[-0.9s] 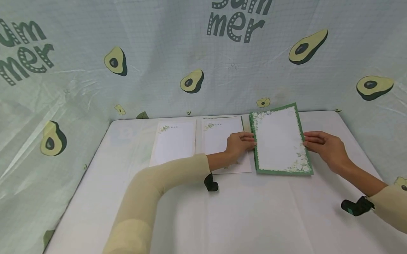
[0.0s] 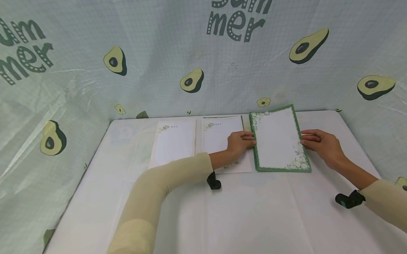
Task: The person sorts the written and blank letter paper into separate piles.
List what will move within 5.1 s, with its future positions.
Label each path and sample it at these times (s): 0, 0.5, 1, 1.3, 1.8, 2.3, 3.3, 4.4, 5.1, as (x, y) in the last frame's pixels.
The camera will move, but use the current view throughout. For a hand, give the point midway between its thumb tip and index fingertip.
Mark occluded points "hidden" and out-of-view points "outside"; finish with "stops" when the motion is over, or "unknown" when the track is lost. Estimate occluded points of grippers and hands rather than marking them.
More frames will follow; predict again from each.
left hand: (253, 138) (252, 139) (252, 138) (250, 139) (238, 135) (207, 134) (197, 140) (202, 137) (203, 138)
right hand: (300, 137) (297, 138) (297, 138) (296, 140) (294, 138) (265, 137) (242, 141) (239, 138) (242, 138)

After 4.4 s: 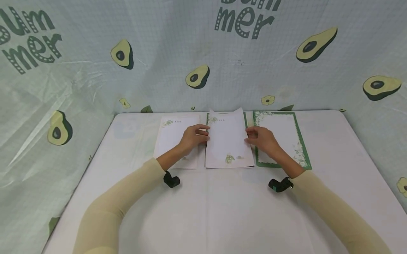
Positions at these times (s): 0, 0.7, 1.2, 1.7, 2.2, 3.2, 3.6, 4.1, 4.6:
pale pink floral letter paper: (228, 139) (229, 140) (230, 141) (229, 136) (228, 135) (227, 132) (226, 131) (224, 132) (221, 130)
left hand: (207, 133) (208, 134) (208, 135) (206, 134) (204, 132) (202, 130) (201, 130) (199, 130) (196, 128)

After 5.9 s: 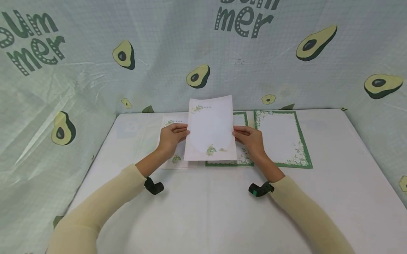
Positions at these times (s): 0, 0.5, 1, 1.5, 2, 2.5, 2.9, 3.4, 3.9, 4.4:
pale pink floral letter paper: (211, 129) (205, 130) (199, 131) (193, 130) (188, 131) (187, 131) (184, 134) (176, 139) stops
left hand: (186, 128) (180, 129) (174, 129) (169, 129) (164, 130) (163, 131) (161, 133) (154, 138) stops
right hand: (230, 130) (225, 130) (218, 131) (213, 131) (208, 130) (207, 130) (203, 134) (194, 137) stops

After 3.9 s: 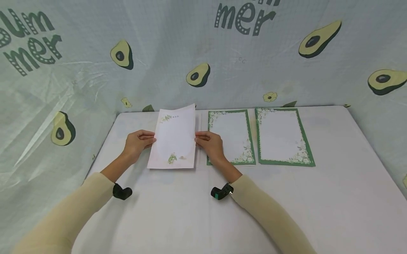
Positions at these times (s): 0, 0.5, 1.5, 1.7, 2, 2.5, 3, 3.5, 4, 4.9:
left hand: (152, 136) (154, 136) (155, 135) (156, 135) (156, 136) (156, 136) (155, 133) (172, 133) (198, 137) (205, 137)
right hand: (192, 136) (194, 137) (195, 135) (195, 135) (195, 135) (194, 134) (197, 132) (219, 129) (249, 135) (247, 133)

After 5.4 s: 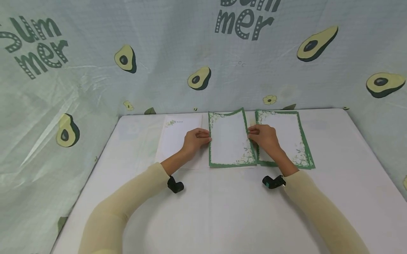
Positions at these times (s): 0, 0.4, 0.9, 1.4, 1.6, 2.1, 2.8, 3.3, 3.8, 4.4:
green-bordered letter paper: (230, 139) (227, 134) (230, 132) (231, 132) (232, 133) (236, 132) (243, 130) (248, 131) (255, 130) (258, 130)
left hand: (208, 136) (205, 134) (207, 132) (207, 132) (208, 132) (212, 131) (218, 130) (223, 131) (228, 130) (232, 131)
right hand: (246, 132) (245, 129) (248, 128) (249, 128) (249, 128) (254, 127) (263, 126) (268, 127) (276, 128) (279, 128)

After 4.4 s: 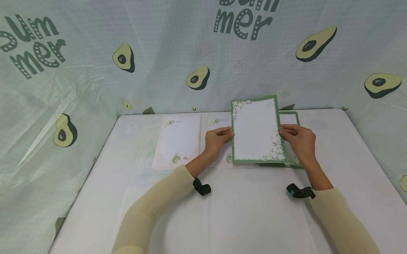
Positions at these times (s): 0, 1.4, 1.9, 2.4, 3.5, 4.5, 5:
green-bordered letter paper: (257, 131) (275, 133) (280, 133) (280, 134) (280, 138) stops
left hand: (231, 131) (247, 132) (255, 130) (255, 131) (256, 133) (254, 135) (256, 137)
right hand: (278, 128) (298, 133) (303, 133) (302, 134) (301, 136) stops

